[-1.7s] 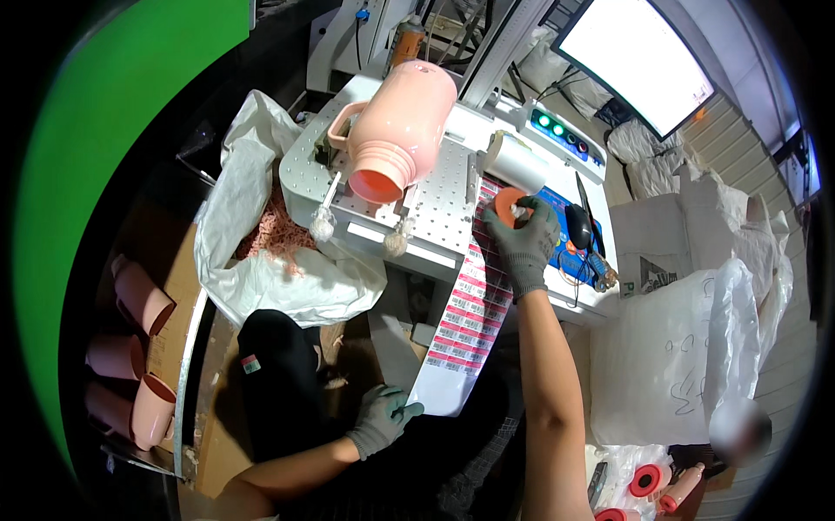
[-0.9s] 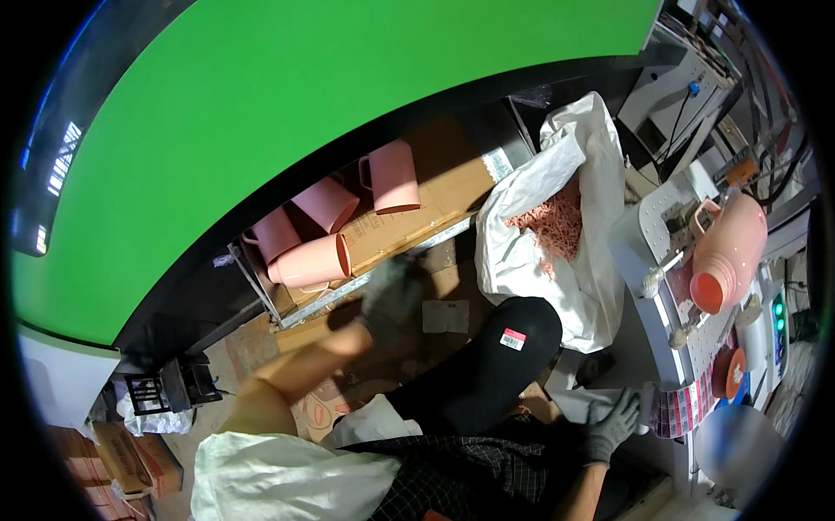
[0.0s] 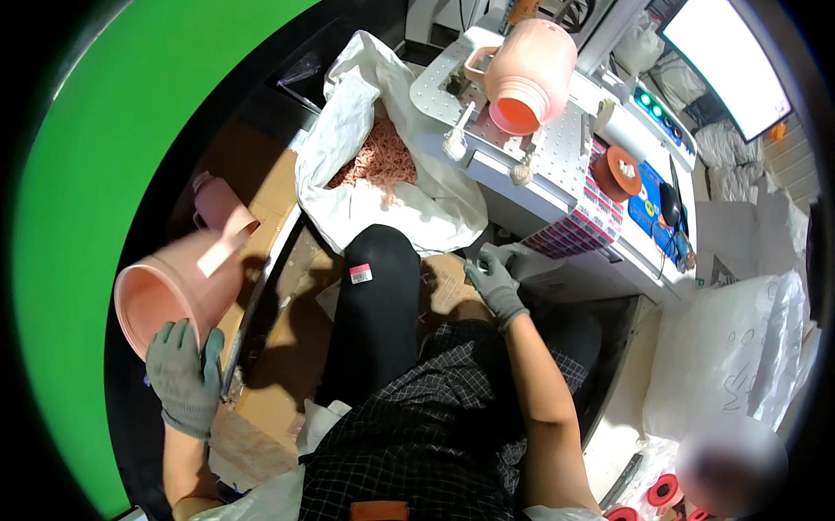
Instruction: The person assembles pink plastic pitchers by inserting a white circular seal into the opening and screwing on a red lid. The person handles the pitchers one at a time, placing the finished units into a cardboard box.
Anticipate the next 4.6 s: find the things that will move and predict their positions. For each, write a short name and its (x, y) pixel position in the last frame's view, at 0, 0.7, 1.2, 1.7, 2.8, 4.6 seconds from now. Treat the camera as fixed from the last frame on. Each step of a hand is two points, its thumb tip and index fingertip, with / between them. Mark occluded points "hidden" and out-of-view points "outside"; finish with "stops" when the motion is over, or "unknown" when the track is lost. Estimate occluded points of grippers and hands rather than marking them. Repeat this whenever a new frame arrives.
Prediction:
pink plastic pitcher: (180, 289) (494, 391) (472, 380) (479, 412) (467, 372) (536, 401)
white circular seal: hidden hidden hidden hidden (637, 435) (608, 386)
left hand: (214, 340)/(202, 326) (495, 436)/(542, 371) (510, 442)/(543, 388) (465, 449)/(497, 406) (447, 384)/(480, 330) (514, 410)/(558, 356)
right hand: (465, 267)/(477, 253) (532, 434)/(545, 413) (510, 426)/(512, 417) (545, 338)/(564, 318) (635, 432)/(659, 425) (592, 408)/(595, 404)

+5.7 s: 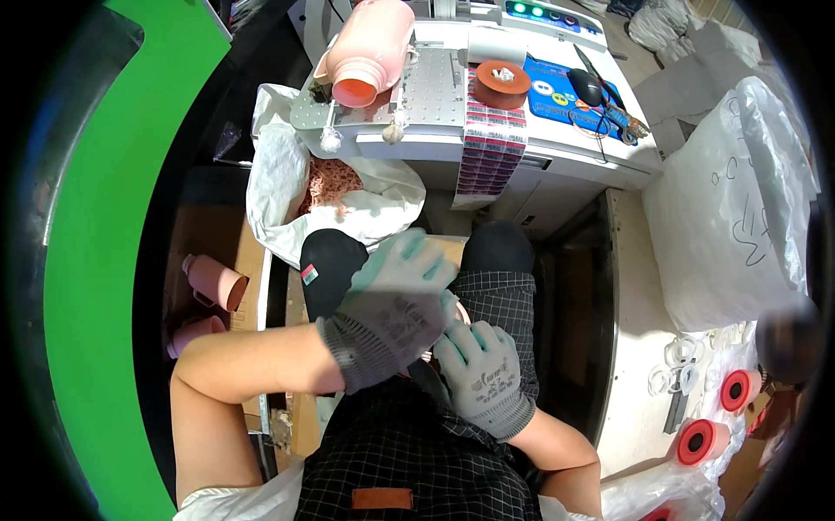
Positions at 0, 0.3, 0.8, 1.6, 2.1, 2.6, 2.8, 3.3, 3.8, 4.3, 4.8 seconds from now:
pink plastic pitcher: (369, 49) (369, 49) (369, 49) (369, 49) (369, 49) (369, 49) (369, 49) (369, 49) (354, 50) (371, 348) (381, 337)
pink plastic pitcher: (444, 326) (449, 338) (441, 353) (424, 304) (422, 306) (421, 307) (421, 309) (408, 310) (563, 134) (362, 44) (364, 47)
red and white barcode sticker: (309, 274) (309, 274) (309, 274) (318, 273) (350, 287) (376, 291) (360, 294) (359, 295) (533, 63) hidden hidden
left hand: (438, 316)/(434, 299) (440, 347)/(459, 316) (499, 431)/(512, 401) (328, 278)/(320, 283) (363, 305)/(361, 296) (340, 286)/(330, 280) (351, 274)/(349, 269) (339, 252)/(338, 245) (361, 112)/(373, 83) (366, 326)/(346, 282) (337, 332)/(346, 274)
right hand: (423, 364)/(438, 346) (429, 367)/(453, 356) (524, 391)/(534, 360) (462, 372)/(501, 316) (459, 375)/(498, 318) (456, 379)/(495, 323) (449, 384)/(494, 326) (451, 378)/(489, 319) (615, 231)/(644, 189) (347, 103)/(343, 58) (337, 144)/(341, 86)

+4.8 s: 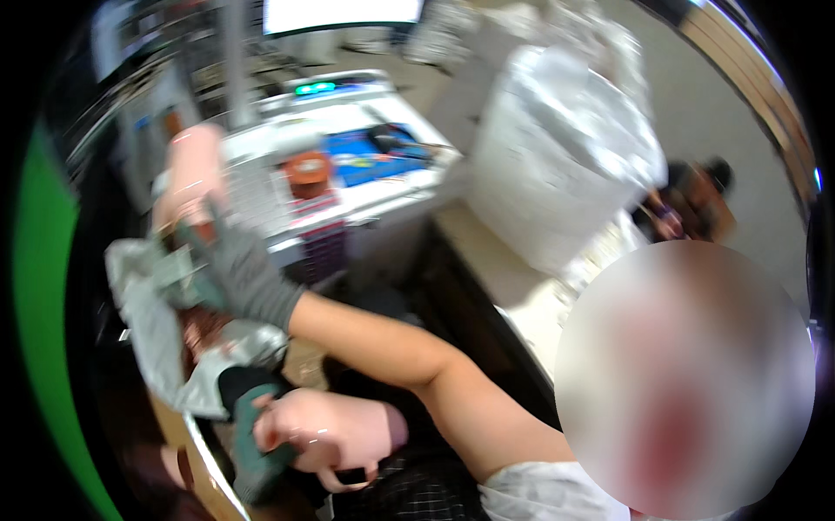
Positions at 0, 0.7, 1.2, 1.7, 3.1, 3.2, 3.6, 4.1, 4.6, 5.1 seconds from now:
pink plastic pitcher: (333, 432) (340, 401) (371, 415) (341, 369) (396, 394) (387, 381) (464, 396) (648, 278) (644, 271) (639, 263)
red round lid: hidden (653, 478) (664, 458) (468, 307) (494, 368) (469, 359) (514, 361) (629, 314) (627, 291) (624, 266)
red and white barcode sticker: hidden (380, 445) (416, 452) (347, 328) (435, 378) (417, 365) hidden hidden hidden hidden
left hand: (296, 447)/(273, 397) (305, 357)/(297, 322) (326, 393)/(315, 347) (278, 389)/(279, 376) (284, 383)/(289, 380) (285, 388)/(277, 375) (452, 449)/(441, 422) (334, 409)/(303, 369) outside outside
right hand: (211, 284)/(198, 229) (651, 471)/(648, 478) (660, 459)/(658, 470) (481, 319)/(483, 293) (523, 286)/(449, 255) (516, 326)/(497, 283) (484, 383)/(501, 347) (626, 325)/(621, 315) (475, 285)/(441, 289) (458, 314)/(429, 310)

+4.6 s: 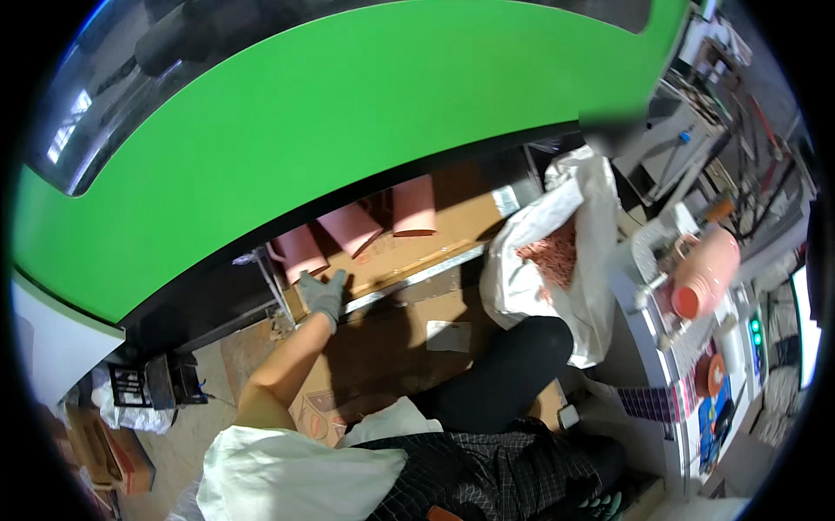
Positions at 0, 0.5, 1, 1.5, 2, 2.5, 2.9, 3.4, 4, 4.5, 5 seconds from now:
pink plastic pitcher: (298, 253) (320, 255) (558, 291) (583, 479) (583, 477) (562, 456) (563, 457) (566, 463) (563, 456) (553, 448) (572, 451)
small white cloth wad: (717, 372) (717, 372) (717, 372) (717, 372) (717, 372) (717, 372) (717, 372) (713, 355) (591, 404) hidden hidden
left hand: (343, 272)/(304, 271) (324, 237)/(309, 238) (484, 327)/(493, 321) (550, 456)/(565, 455) (591, 384)/(588, 392) (591, 366)/(604, 358) (618, 338)/(627, 331) (714, 355)/(715, 339) (592, 402)/(595, 400) (581, 363)/(580, 359) (693, 384)/(702, 380)
right hand: outside/(621, 496) (607, 516)/(610, 493) (583, 492)/(606, 454) (507, 506)/(547, 469) (507, 516)/(553, 477) (519, 500)/(526, 469) (514, 505)/(530, 470) (516, 506)/(536, 468) (505, 490)/(546, 462) (483, 480)/(548, 470) (506, 482)/(544, 460)

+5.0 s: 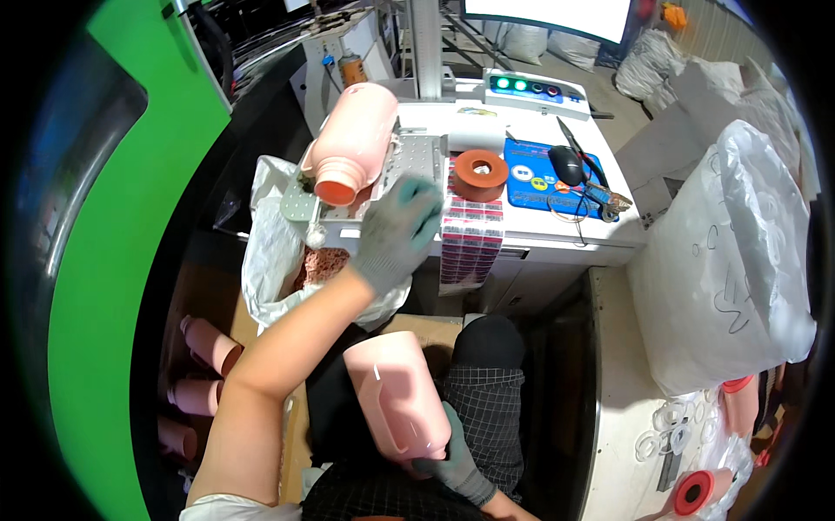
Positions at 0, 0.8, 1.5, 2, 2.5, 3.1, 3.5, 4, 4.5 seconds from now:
pink plastic pitcher: (397, 397) (411, 393) (398, 428) (394, 431) (287, 410) (278, 445) (264, 444) (263, 448) (285, 440)
left hand: (434, 216)/(435, 203) (473, 246)/(461, 188) (466, 472)/(492, 407) (423, 469)/(416, 409) (244, 401)/(240, 370) (224, 385)/(250, 365) (229, 391)/(255, 379) (233, 392)/(259, 380) (240, 387)/(265, 374)
right hand: (410, 458)/(428, 408) (442, 431)/(432, 407) (459, 467)/(468, 457) (419, 464)/(429, 460) (387, 309)/(391, 311) (394, 368)/(385, 358) (400, 391)/(402, 386) (463, 379)/(452, 380) (345, 318)/(354, 309)

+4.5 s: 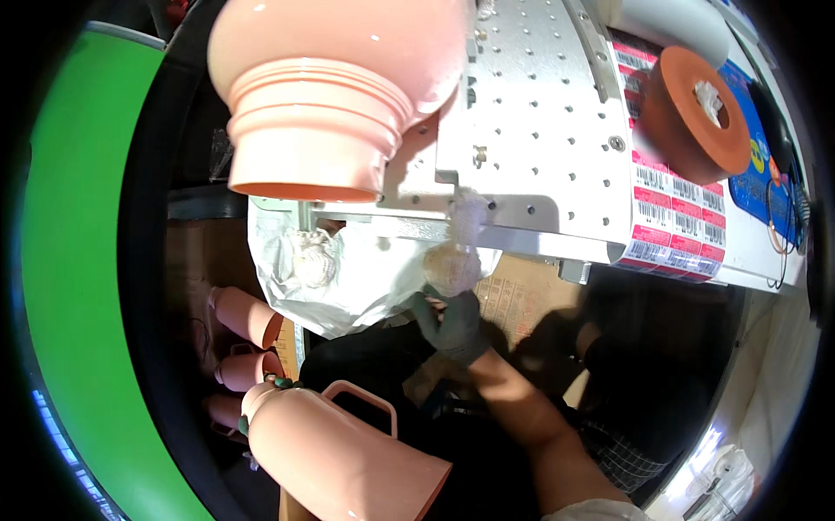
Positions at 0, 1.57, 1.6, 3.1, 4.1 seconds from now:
pink plastic pitcher: (342, 456) outside outside outside outside
white circular seal: hidden (702, 488) (702, 487) outside hidden
left hand: (281, 400)/(309, 370) outside/(542, 511) (503, 520)/(540, 507) outside outside
right hand: (411, 298)/(424, 281) (695, 485)/(698, 482) (696, 486)/(697, 483) outside outside

